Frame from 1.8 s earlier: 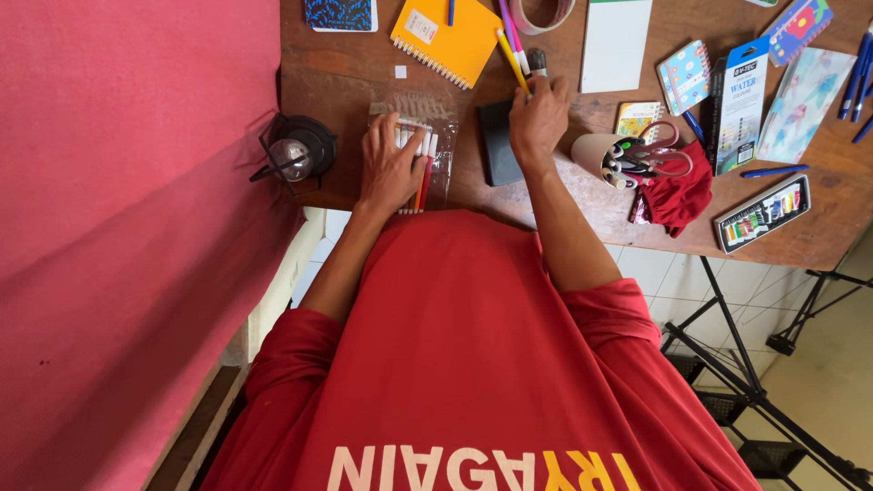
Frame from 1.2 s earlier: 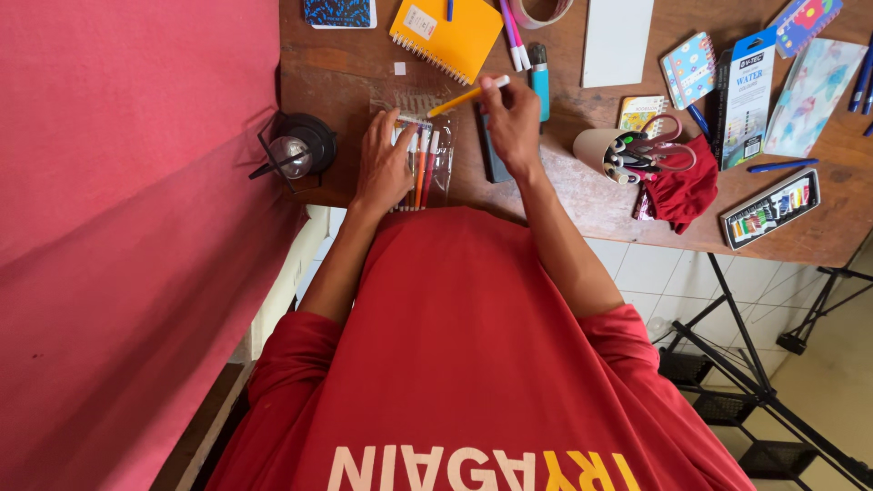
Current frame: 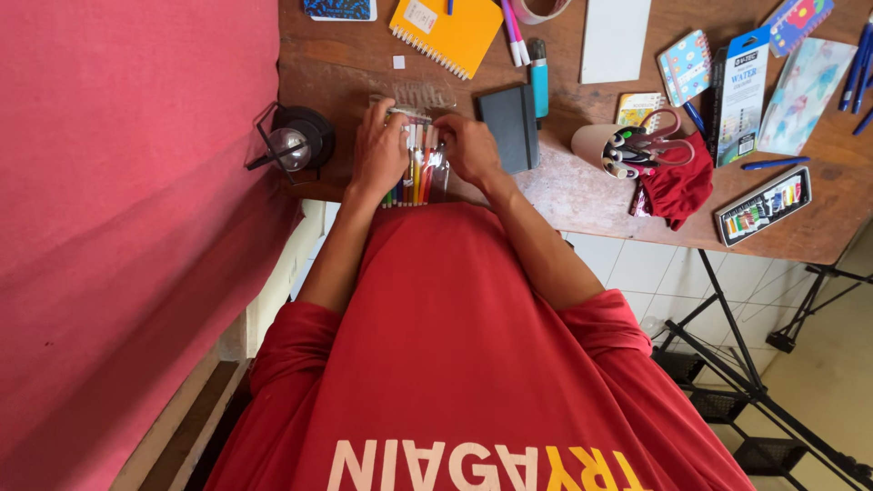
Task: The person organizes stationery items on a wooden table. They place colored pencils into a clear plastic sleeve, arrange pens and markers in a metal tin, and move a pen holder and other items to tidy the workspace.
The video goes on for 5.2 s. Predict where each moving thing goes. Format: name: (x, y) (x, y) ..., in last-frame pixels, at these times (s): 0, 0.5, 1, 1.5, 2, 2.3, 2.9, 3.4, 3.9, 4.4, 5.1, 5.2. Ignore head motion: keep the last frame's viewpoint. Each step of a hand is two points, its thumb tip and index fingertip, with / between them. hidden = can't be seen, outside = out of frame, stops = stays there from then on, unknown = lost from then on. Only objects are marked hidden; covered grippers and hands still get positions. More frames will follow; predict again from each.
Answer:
purple marker: (510, 27) (510, 27) (510, 27) (510, 27) (510, 27) (502, 8) (475, 91) (444, 164) stops
pink marker: (517, 26) (517, 26) (517, 26) (517, 26) (517, 26) (517, 26) (517, 26) (517, 26) (508, 4) (513, 48) (459, 116) (453, 129)
left hand: (405, 136)/(403, 122) (411, 134)/(407, 130) (408, 135)/(415, 119) (399, 139)/(413, 119) (422, 146)/(421, 118) (426, 145)/(424, 116) (424, 146)/(423, 118) (425, 146)/(428, 112) (446, 166)/(443, 119) (440, 159)/(439, 120) stops
right hand: (447, 132)/(437, 123) (439, 137)/(431, 121) (441, 137)/(429, 123) (445, 133)/(435, 117) (497, 63)/(507, 38) (506, 64)/(514, 49) (489, 70)/(487, 72) (453, 104)/(449, 96) (511, 56)/(520, 45) (542, 43)/(536, 44) (467, 75)/(469, 73) (458, 93)/(462, 81)

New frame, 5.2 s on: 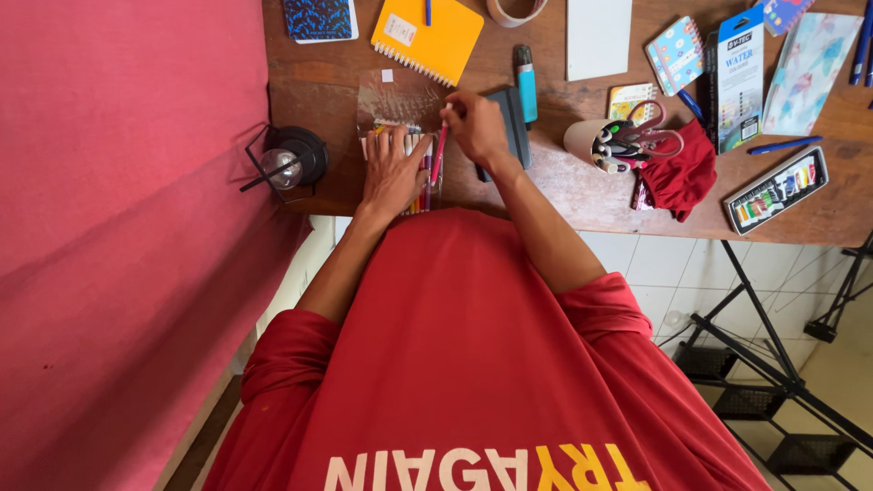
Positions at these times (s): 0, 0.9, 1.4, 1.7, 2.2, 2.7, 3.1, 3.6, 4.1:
purple marker: (427, 196) (466, 210) (458, 227) (449, 224) (440, 219) (441, 216) (437, 211) stops
pink marker: (441, 147) (438, 188) (438, 198) stops
clear plastic sleeve of markers: (402, 162) (408, 186) (409, 195) stops
left hand: (428, 173)/(428, 134) (395, 167)/(361, 135) (379, 166)/(357, 134) (370, 167)/(357, 131) (373, 176)/(384, 160) (391, 176)/(373, 151) (408, 193)/(400, 153) (405, 202)/(417, 177) (407, 205)/(407, 176)
right hand: (446, 110)/(450, 98) (448, 159)/(457, 126) (454, 168)/(449, 153) (455, 180)/(441, 173) (444, 180)/(446, 166) (438, 183)/(435, 169) (438, 185)/(435, 162) (430, 173)/(438, 163) (425, 172)/(431, 157)

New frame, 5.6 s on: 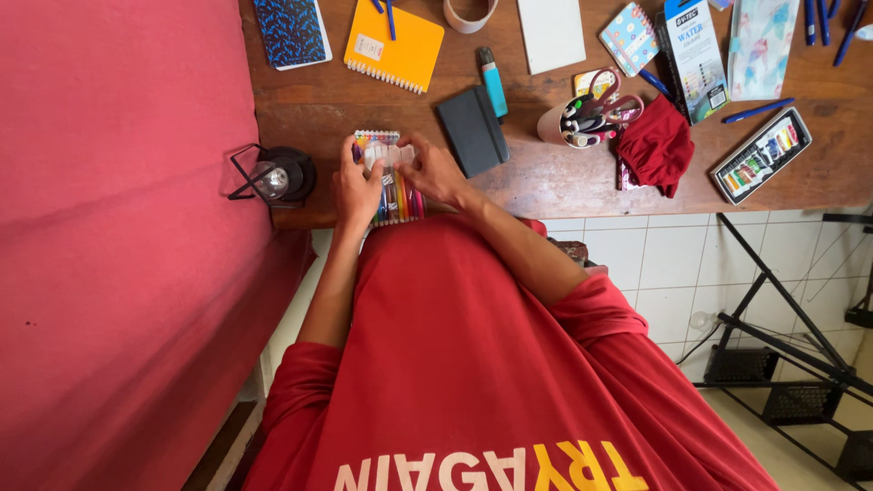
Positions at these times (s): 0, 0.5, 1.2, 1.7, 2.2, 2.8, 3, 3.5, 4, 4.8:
yellow marker: (401, 194) (412, 167) (412, 167) (412, 167) (407, 180) (402, 181) (402, 181) (401, 187) (408, 193) hidden
purple marker: (416, 195) (426, 166) (426, 166) (426, 166) (424, 178) (418, 180) (418, 181) (418, 187) (424, 192) hidden
pink marker: (421, 198) (433, 168) (433, 168) (433, 168) (430, 179) (425, 179) (424, 180) (425, 186) (431, 192) hidden
clear plastic sleeve of markers: (393, 184) (403, 172) (411, 194) (406, 192) (407, 187) (401, 178) (401, 180) (400, 186) (406, 192) (396, 190)
printed cardboard insert card: hidden outside outside outside (435, 109) (401, 86) (396, 107) (397, 137) (398, 144) (396, 197)
left hand: (381, 160)/(352, 132) (367, 37)/(348, 11) outside outside (386, 119)/(386, 111) (387, 168)/(373, 130) (387, 171)/(374, 132) (377, 175)/(367, 157) (367, 175)/(353, 144) (356, 21)/outside
right hand: (397, 164)/(402, 140) (422, 122)/(421, 80) (434, 101)/(431, 85) (434, 101)/(432, 89) (473, 60)/(454, 57) (434, 97)/(436, 86) (427, 110)/(428, 99) (426, 131)/(418, 121) (425, 133)/(413, 123) (417, 158)/(404, 136)

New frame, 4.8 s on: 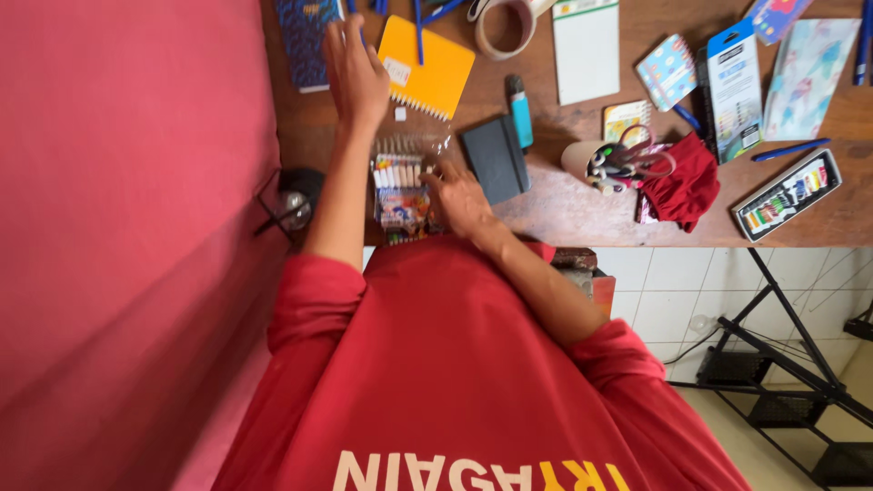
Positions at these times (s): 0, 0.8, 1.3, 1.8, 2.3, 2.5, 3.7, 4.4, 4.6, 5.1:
clear plastic sleeve of markers: (406, 195) (398, 184) (394, 197) (393, 191) (317, 184) stops
printed cardboard insert card: (408, 211) (405, 199) (401, 212) (398, 205) (317, 192) stops
orange-red paint tube: hidden outside outside outside (557, 208) (641, 229) outside outside outside outside
violet paint tube: hidden outside (367, 45) (436, 133) (499, 214) (571, 226) outside outside outside outside
left hand: (370, 53)/(359, 16) outside outside outside (486, 187)/(484, 177) (553, 205)/(551, 196) (796, 210)/(777, 208) (825, 198)/(810, 198) (815, 198)/(800, 198) (816, 200)/(802, 198)
right hand: (435, 198)/(422, 175) (431, 170)/(423, 155) (426, 178)/(416, 164) (427, 172)/(420, 159) (501, 224)/(503, 217) (570, 238)/(568, 228) (852, 218)/(861, 209) outside outside outside

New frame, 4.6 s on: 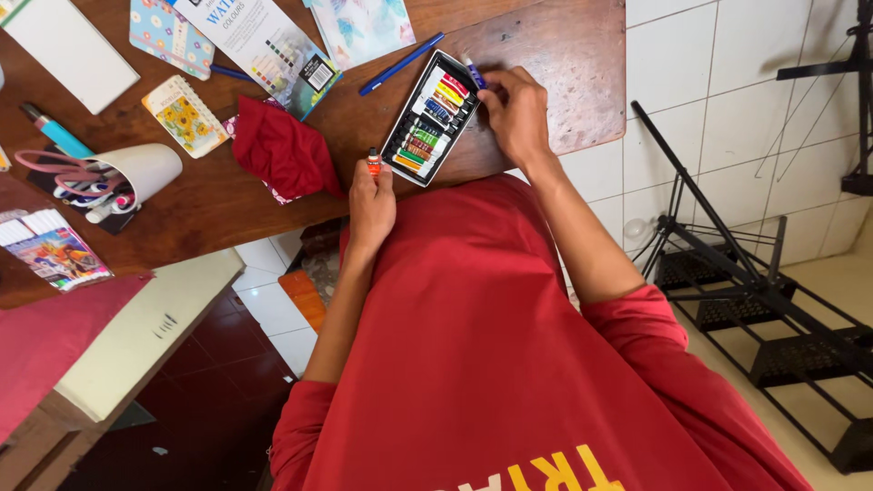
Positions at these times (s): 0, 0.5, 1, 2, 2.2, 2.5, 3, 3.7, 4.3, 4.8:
orange-red paint tube: (374, 165) (374, 170) (370, 174) (395, 177) (421, 187) (430, 188) (425, 184) (427, 175) (447, 188) (450, 188)
violet paint tube: (475, 74) (453, 80) (454, 77) (458, 105) stops
tray of paint tubes: (431, 119) (431, 119) (440, 112) (421, 125) stops
left hand: (383, 165)/(381, 167) (382, 167)/(380, 166) (366, 170)/(379, 160) (395, 182)/(398, 172) (418, 189)/(417, 184) (421, 186)/(417, 179) (412, 184)/(409, 176) (410, 185)/(410, 181) (408, 167)/(385, 168) (408, 156)/(387, 160)
right hand: (481, 97)/(484, 81) (470, 90)/(468, 77) (474, 85)/(469, 75) (477, 125)/(482, 115) (458, 157)/(457, 151) (440, 193)/(441, 186) (438, 182)/(436, 177) (444, 171)/(439, 160) (457, 168)/(447, 165) (462, 169)/(453, 165)

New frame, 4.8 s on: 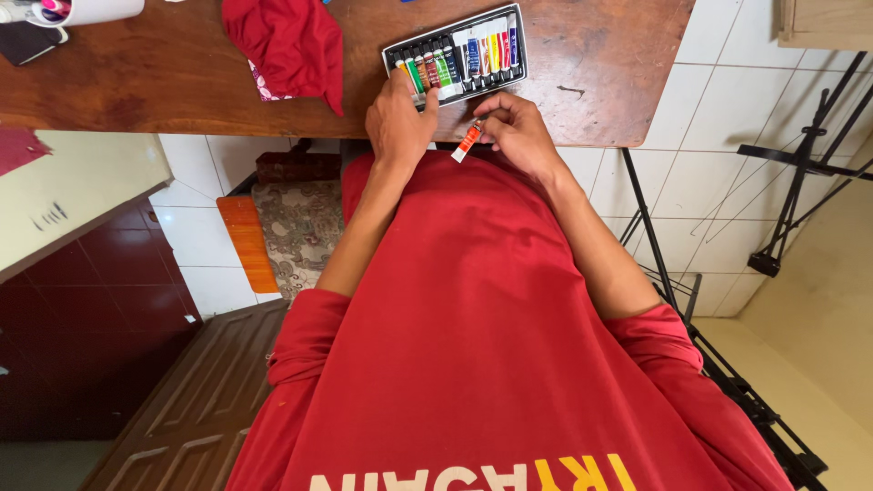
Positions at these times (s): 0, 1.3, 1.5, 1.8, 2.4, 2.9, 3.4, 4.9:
orange-red paint tube: (468, 139) (463, 133) (462, 132) (456, 126) (439, 100) (423, 76) (422, 70) (432, 80)
brown paint tube: (432, 71) (433, 74) (432, 77) (420, 84) (398, 82) (398, 82) (399, 82) (413, 84)
left hand: (434, 90)/(410, 87) (428, 120)/(423, 99) (427, 116)/(425, 95) (417, 102)/(413, 94) (400, 98)/(396, 95) (400, 97)/(398, 93) (402, 97)/(399, 94) (415, 98)/(412, 95)
right hand: (486, 123)/(478, 115) (478, 115)/(471, 107) (478, 114)/(471, 105) (466, 111)/(470, 98) (436, 64)/(431, 42) (424, 93)/(428, 67) (430, 81)/(429, 65) (449, 82)/(440, 61)

